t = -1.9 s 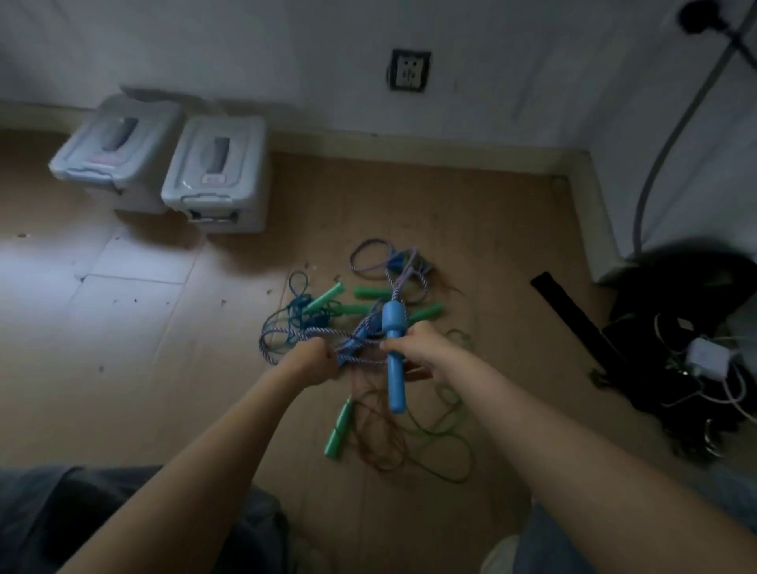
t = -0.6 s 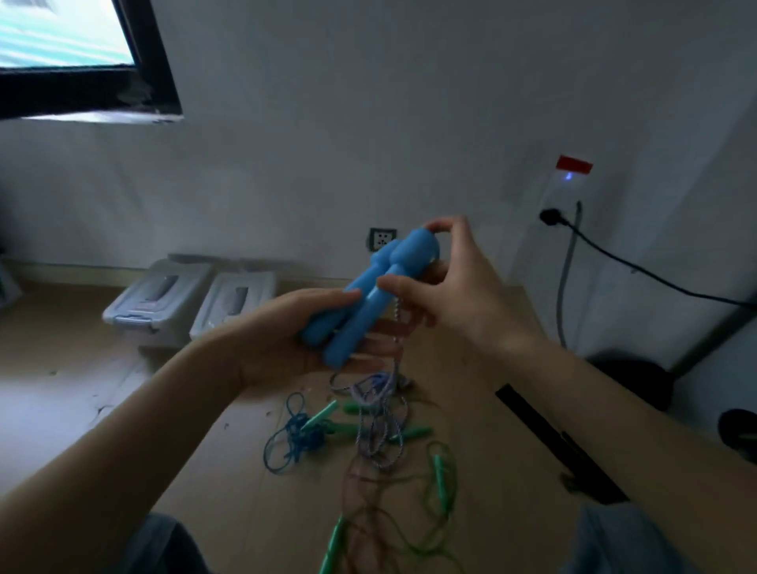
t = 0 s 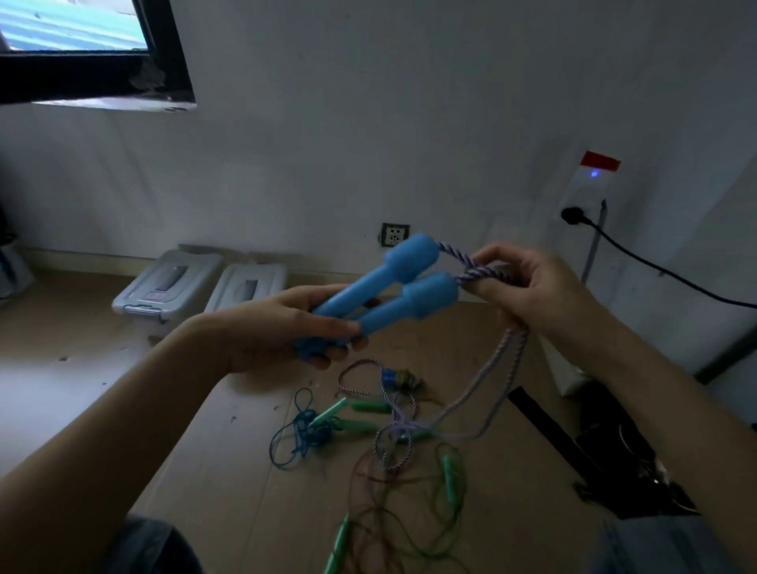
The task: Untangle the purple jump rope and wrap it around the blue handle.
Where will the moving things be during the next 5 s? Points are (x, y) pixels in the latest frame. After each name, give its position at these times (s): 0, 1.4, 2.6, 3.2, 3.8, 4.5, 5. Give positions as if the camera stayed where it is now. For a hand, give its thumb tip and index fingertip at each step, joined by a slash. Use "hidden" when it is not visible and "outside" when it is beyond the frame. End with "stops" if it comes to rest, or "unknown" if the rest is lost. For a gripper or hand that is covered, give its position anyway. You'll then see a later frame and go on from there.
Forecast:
purple jump rope with blue handles: (381, 296) (378, 366) (404, 335) (415, 480) (419, 322) (354, 298) (443, 494)
left hand: (352, 338)/(385, 308) (362, 387)/(361, 383) (402, 371)/(407, 363) (396, 481)/(402, 454) (412, 369)/(415, 359) (328, 310)/(317, 297) (412, 472)/(422, 449)
right hand: (459, 281)/(463, 278) (423, 370)/(416, 362) (420, 354)/(415, 366) (406, 394)/(415, 395) (417, 386)/(395, 385) (432, 407)/(445, 435) (445, 331)/(464, 364)

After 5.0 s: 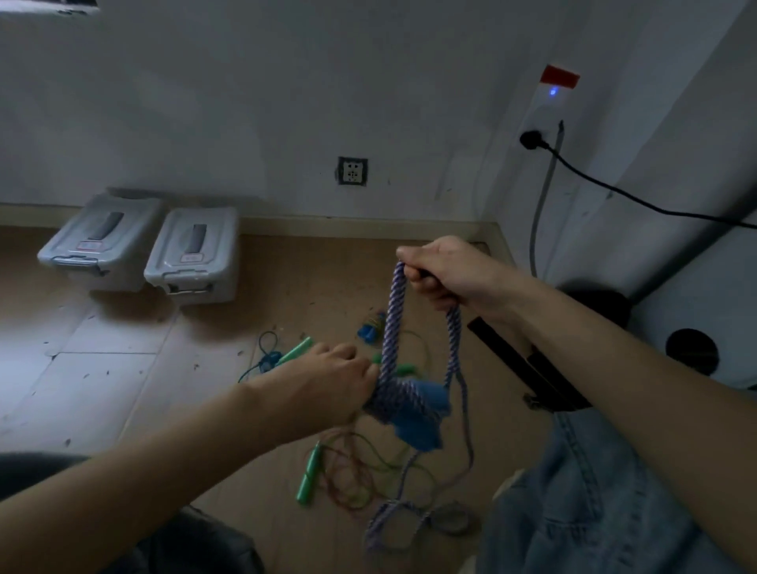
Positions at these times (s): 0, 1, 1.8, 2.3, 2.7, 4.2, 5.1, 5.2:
purple jump rope with blue handles: (399, 402) (353, 253) (388, 380) (408, 308) (360, 227) (363, 224) (346, 311) (374, 347)
left hand: (369, 388)/(379, 367) (335, 283)/(338, 267) (356, 373)/(373, 355) (359, 328)/(392, 272) (347, 268)/(355, 248) (347, 262)/(358, 242) (319, 333)/(311, 307) (343, 360)/(341, 331)
right hand: (397, 250)/(415, 278) (359, 289)/(366, 320) (379, 294)/(396, 312) (404, 283)/(393, 282) (353, 303)/(339, 302) (363, 290)/(343, 294) (376, 269)/(394, 296) (366, 271)/(397, 295)

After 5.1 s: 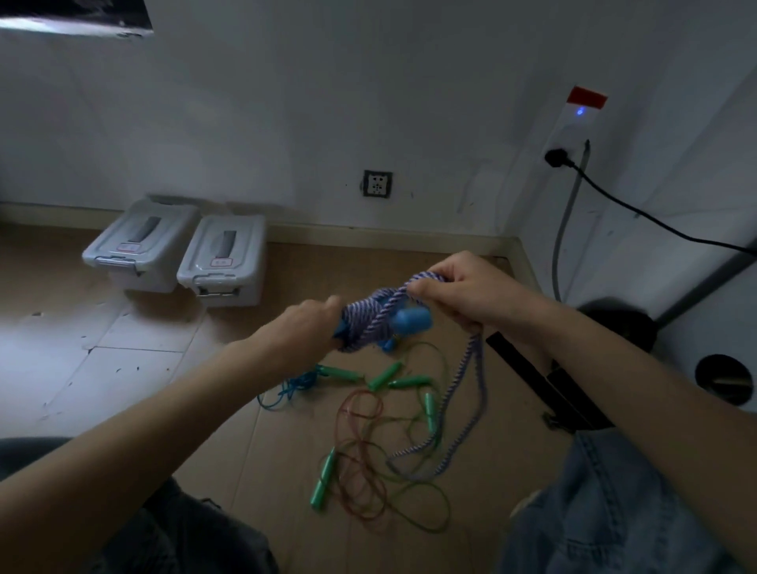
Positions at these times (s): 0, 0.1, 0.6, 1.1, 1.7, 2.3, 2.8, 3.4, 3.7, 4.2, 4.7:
purple jump rope with blue handles: (371, 320) (398, 356) (442, 341) (375, 229) (388, 365) (387, 242) (387, 264) (358, 319) (411, 376) (364, 271) (380, 326)
left hand: (344, 339)/(337, 314) (366, 367)/(366, 339) (405, 357)/(443, 267) (353, 267)/(368, 228) (364, 368)/(382, 335) (364, 286)/(377, 233) (363, 295)/(382, 251) (327, 325)/(347, 279) (382, 376)/(427, 330) (347, 305)/(350, 266) (354, 341)/(370, 322)
right hand: (404, 280)/(419, 307) (394, 282)/(423, 306) (432, 305)/(442, 311) (393, 291)/(418, 315) (412, 283)/(440, 300) (407, 295)/(440, 349) (399, 287)/(402, 298) (412, 306)/(420, 323) (414, 287)/(440, 312) (407, 281)/(440, 299) (398, 288)/(413, 295)

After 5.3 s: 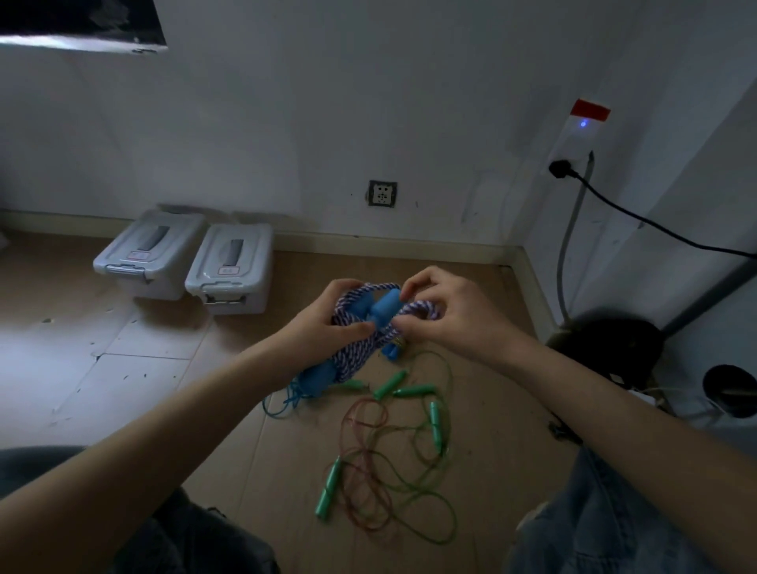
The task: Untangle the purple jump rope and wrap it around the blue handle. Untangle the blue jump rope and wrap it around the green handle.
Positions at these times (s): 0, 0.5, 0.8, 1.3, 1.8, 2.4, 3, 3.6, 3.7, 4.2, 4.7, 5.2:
purple jump rope with blue handles: (354, 337) (378, 348) (377, 359) (389, 351) (389, 325) (370, 321) (337, 351) (369, 344) (364, 353) (339, 329) (380, 376) (361, 334)
left hand: (376, 323)/(367, 281) (395, 338)/(384, 292) (391, 349)/(377, 307) (396, 358)/(398, 308) (389, 338)/(391, 290) (373, 332)/(360, 290) (375, 337)/(365, 313) (388, 293)/(391, 293) (390, 290)/(399, 300) (338, 275)/(352, 273) (374, 325)/(366, 334) (336, 386)/(341, 387)
right hand: (389, 321)/(397, 322) (392, 294)/(396, 275) (386, 313)/(391, 312) (405, 316)/(407, 308) (408, 307)/(430, 287) (410, 310)/(405, 302) (378, 359)/(397, 360) (394, 289)/(401, 309) (381, 309)/(402, 327) (389, 302)/(401, 317) (387, 335)/(405, 338) (373, 331)/(371, 332)

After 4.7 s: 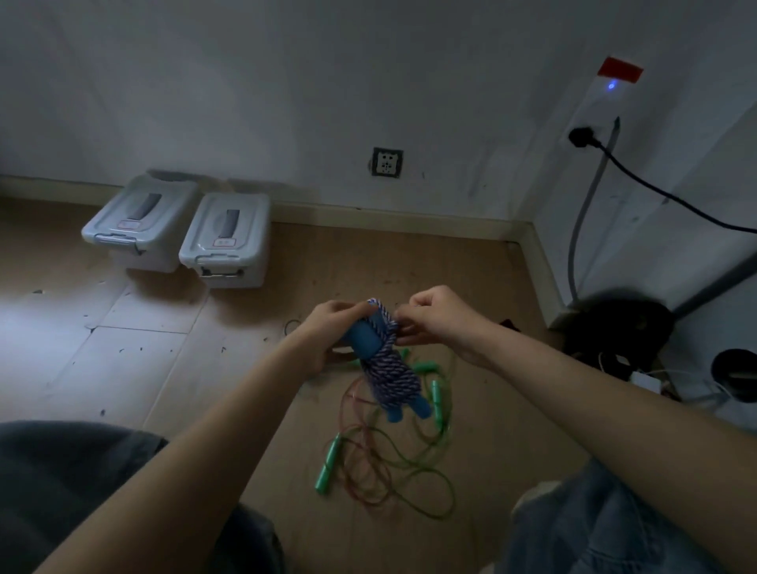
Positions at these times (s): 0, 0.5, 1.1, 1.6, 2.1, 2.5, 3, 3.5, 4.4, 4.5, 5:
purple jump rope with blue handles: (387, 363) (363, 309) (371, 307) stops
green jump rope with green handles: (426, 437) (426, 437) (427, 434) (420, 391) (413, 393) (393, 316) (367, 274) (387, 296) (416, 295) (392, 313) (387, 275)
red jump rope with green handles: (364, 441) (364, 441) (362, 441) (367, 416) (323, 405) (350, 461) stops
left hand: (378, 304)/(368, 313) (336, 364)/(341, 364) (345, 449)/(335, 435) (378, 422)/(382, 417) (311, 390)/(307, 384) (408, 330)/(415, 331) (362, 286)/(360, 305) (407, 174)/(422, 206) (425, 373)/(438, 359) (405, 334)/(404, 356) (396, 183)/(421, 173)
right hand: (392, 315)/(411, 318) (375, 308)/(373, 309) (364, 427)/(381, 427) (375, 389)/(374, 388) (413, 369)/(412, 379) (395, 220)/(392, 242) (490, 225)/(480, 231) (416, 282)/(420, 260) (474, 173)/(461, 178) (480, 189)/(467, 198) (380, 337)/(353, 288)

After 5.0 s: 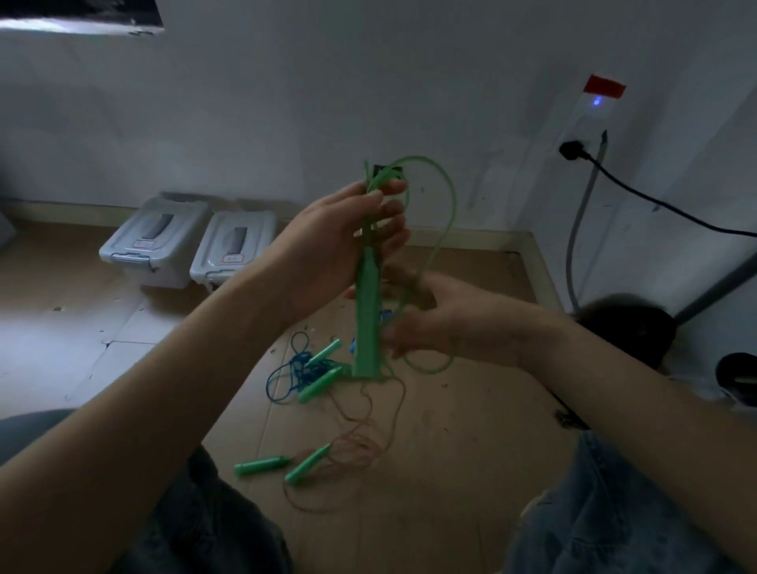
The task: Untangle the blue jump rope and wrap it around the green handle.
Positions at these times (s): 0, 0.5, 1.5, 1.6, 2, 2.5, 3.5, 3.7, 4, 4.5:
blue jump rope with green handles: (307, 370) (316, 363) (370, 260) (380, 256) (387, 292) (397, 300) (382, 271) (392, 286) (390, 285) (395, 304)
green jump rope with green handles: (381, 284) (401, 387) (387, 416) stops
left hand: (386, 200)/(409, 191) (317, 354)/(319, 356) (339, 251)/(340, 251) (341, 251)/(346, 255) (385, 277)/(380, 273) (385, 288)/(393, 273) (351, 264)/(362, 258) (363, 276)/(372, 274) (374, 278)/(384, 274) (354, 299)/(366, 290)
right hand: (375, 341)/(351, 297) (394, 371)/(398, 368) (391, 260)/(392, 264) (403, 253)/(406, 261) (408, 293)/(399, 286) (417, 276)/(411, 280) (445, 238)/(442, 256) (415, 250)/(413, 291) (396, 294)/(392, 285) (412, 282)/(406, 294)

